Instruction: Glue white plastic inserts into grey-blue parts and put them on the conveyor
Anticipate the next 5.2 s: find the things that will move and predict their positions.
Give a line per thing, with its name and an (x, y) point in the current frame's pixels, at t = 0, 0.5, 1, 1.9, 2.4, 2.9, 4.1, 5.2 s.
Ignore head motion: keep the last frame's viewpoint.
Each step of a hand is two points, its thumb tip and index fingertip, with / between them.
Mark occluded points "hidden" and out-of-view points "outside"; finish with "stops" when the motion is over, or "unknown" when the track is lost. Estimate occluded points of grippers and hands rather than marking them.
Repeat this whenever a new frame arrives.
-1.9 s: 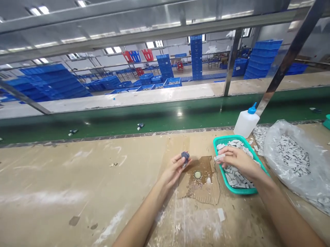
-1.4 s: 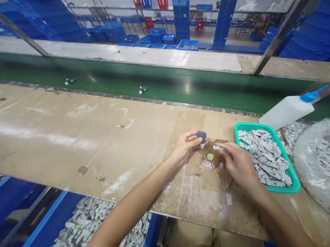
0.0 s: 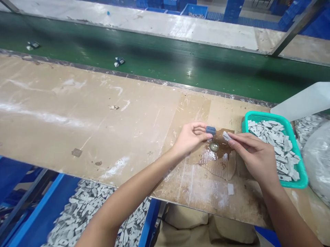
white glue bottle with blue nozzle: (304, 102) (304, 102) (304, 102) (304, 102) (304, 102) (306, 69) (175, 147) (186, 139)
grey-blue plastic part: (210, 130) (227, 143) (231, 143) outside (321, 78) stops
white plastic insert: (226, 137) (227, 142) (221, 143) (224, 95) hidden hidden hidden hidden
left hand: (216, 137)/(211, 131) (224, 150)/(219, 143) (226, 150)/(219, 144) (229, 98)/(225, 99) (275, 95)/(265, 82) (321, 88)/(321, 47) (184, 154)/(201, 139) (194, 158)/(191, 130)
right hand: (230, 141)/(227, 134) (235, 144)/(229, 139) (234, 147)/(223, 142) (279, 135)/(267, 125) (262, 141)/(251, 136) (255, 147)/(251, 140) (253, 145)/(247, 137) (252, 147)/(247, 143)

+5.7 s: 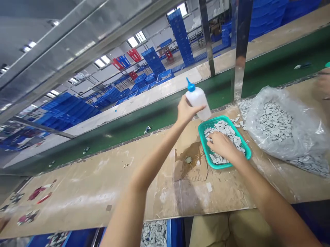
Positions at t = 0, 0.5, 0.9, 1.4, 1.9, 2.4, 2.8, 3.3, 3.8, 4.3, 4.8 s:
white glue bottle with blue nozzle: (198, 102) (222, 101) stops
grey-blue plastic part: (193, 116) (193, 116) (187, 116) (167, 140) (146, 155) (150, 156) (157, 153) (167, 149) (183, 156) (189, 154) (196, 153)
white plastic insert: hidden hidden (210, 132) (191, 143) (182, 159) (181, 162) (181, 162) (178, 158) (179, 153) (177, 155) (180, 155)
left hand: (205, 106)/(192, 96) (218, 106)/(211, 98) (187, 117)/(189, 116) (175, 137)/(176, 132) (163, 145)/(164, 140) (164, 144)/(166, 140) (166, 145)/(168, 140) (172, 147)/(171, 145) (183, 163)/(181, 156) (181, 163)/(180, 157) (183, 162)/(184, 155)
right hand: (212, 141)/(210, 142) (211, 137)/(209, 137) (216, 135)/(208, 132) (194, 145)/(191, 143) (185, 160)/(183, 159) (184, 163)/(182, 164) (184, 163)/(182, 164) (183, 160)/(178, 159) (184, 152)/(178, 152) (184, 155)/(175, 155) (187, 155)/(176, 156)

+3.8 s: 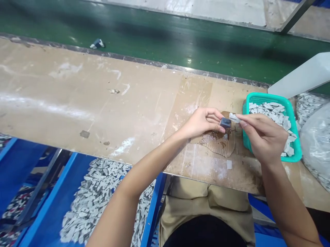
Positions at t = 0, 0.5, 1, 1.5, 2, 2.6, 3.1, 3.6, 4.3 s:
grey-blue plastic part: (225, 123) (229, 124) (227, 126) (219, 123) (200, 119) (190, 70) (195, 66) stops
grey-blue plastic part: hidden (267, 70) (267, 70) (267, 70) (267, 70) (267, 70) (265, 62) (298, 74) (251, 94)
white plastic insert: (234, 117) (230, 120) (231, 121) (228, 118) (218, 110) (208, 62) hidden hidden hidden
white plastic insert: hidden hidden hidden hidden hidden hidden hidden (269, 110) (236, 126)
left hand: (227, 132)/(223, 122) (230, 132)/(226, 123) (233, 132)/(229, 123) (231, 128)/(227, 120) (217, 122)/(215, 110) (209, 66)/(204, 60) (235, 71)/(232, 66) (233, 81)/(234, 76) (216, 104)/(214, 103)
right hand: (243, 122)/(236, 116) (240, 125)/(233, 119) (242, 126)/(231, 121) (239, 124)/(227, 120) (270, 112)/(263, 107) (258, 118)/(253, 115) (261, 119)/(252, 117) (272, 111)/(268, 108) (238, 129)/(232, 127)

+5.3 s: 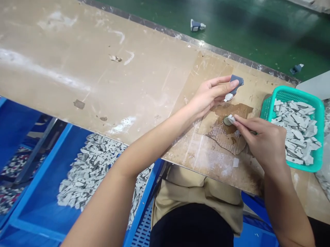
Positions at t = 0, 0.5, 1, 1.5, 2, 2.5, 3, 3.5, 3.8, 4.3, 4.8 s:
grey-blue plastic part: (236, 84) (228, 89) (232, 92) (256, 114) (264, 114) (264, 108) (270, 112) (209, 41) (204, 37) (190, 29) (165, 14)
grey-blue plastic part: (296, 69) (296, 69) (296, 69) (296, 69) (296, 69) (296, 69) (296, 69) (296, 69) (296, 69) outside hidden
white plastic insert: (232, 119) (228, 119) (235, 115) (264, 110) (256, 114) (249, 109) (256, 109) (217, 37) hidden hidden hidden
white plastic insert: hidden hidden hidden hidden hidden hidden hidden hidden (291, 104) (293, 125) (253, 113)
left hand: (238, 81)/(236, 81) (239, 85)/(239, 83) (240, 90)/(238, 88) (246, 127)/(242, 117) (252, 128)/(243, 115) (252, 121)/(248, 112) (264, 117)/(251, 108) (217, 38)/(211, 35) (215, 29)/(212, 24) (232, 38)/(231, 29) (240, 82)/(237, 66)
right hand: (236, 123)/(232, 119) (233, 125)/(229, 120) (240, 122)/(236, 115) (273, 114)/(269, 107) (268, 117)/(258, 111) (262, 120)/(252, 110) (269, 118)/(259, 110) (279, 109)/(270, 109) (299, 104)/(292, 104) (296, 128)/(281, 121) (259, 118)/(249, 116)

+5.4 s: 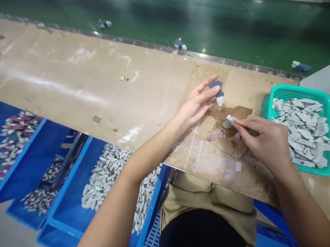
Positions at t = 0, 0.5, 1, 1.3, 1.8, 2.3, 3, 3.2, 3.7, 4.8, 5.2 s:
grey-blue plastic part: (217, 89) (210, 93) (213, 96) (216, 99) (236, 82) (259, 115) (276, 111) (281, 108) (296, 109) hidden hidden
grey-blue plastic part: (302, 67) (302, 67) (302, 67) (302, 67) (302, 67) (302, 67) (302, 67) (302, 67) (302, 67) (199, 47) (193, 45)
white plastic insert: (230, 119) (225, 122) (225, 122) (225, 121) (246, 112) (252, 115) (244, 117) (241, 116) (237, 106) hidden hidden
left hand: (218, 87)/(218, 77) (215, 85)/(220, 76) (221, 90)/(228, 81) (229, 95)/(232, 88) (230, 96)/(223, 90) (245, 132)/(239, 120) (248, 132)/(244, 120) (247, 130)/(243, 118) (242, 115)/(237, 104) (194, 45)/(200, 43) (190, 44)/(192, 44)
right hand: (237, 124)/(231, 122) (231, 127)/(227, 125) (231, 127)/(228, 125) (234, 126)/(228, 123) (253, 118)/(250, 110) (262, 122)/(257, 112) (258, 125)/(246, 118) (254, 124)/(241, 119) (273, 119)/(270, 101) (272, 123)/(263, 113) (272, 122)/(263, 116)

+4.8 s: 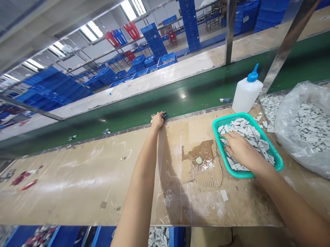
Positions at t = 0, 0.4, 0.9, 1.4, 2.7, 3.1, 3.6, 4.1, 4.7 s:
grey-blue plastic part: (165, 117) (160, 119) (181, 140) (184, 149) (175, 144) (178, 143) (177, 143) (178, 142) (185, 151)
white plastic insert: hidden hidden (225, 137) (220, 139) (194, 162) (197, 157) (195, 159) (193, 161) (193, 155)
left hand: (162, 117)/(165, 114) (158, 119)/(159, 119) (181, 139)/(183, 140) (185, 151)/(187, 143) (172, 148)/(174, 144) (175, 147)/(177, 144) (173, 147)/(177, 144) (174, 148)/(176, 143) (187, 155)/(185, 150)
right hand: (228, 144)/(221, 138) (228, 143)/(222, 140) (227, 141)/(219, 132) (218, 142)/(216, 135) (198, 161)/(194, 158) (198, 159)/(197, 155) (196, 163)/(196, 158) (197, 165)/(194, 163) (199, 158)/(191, 153)

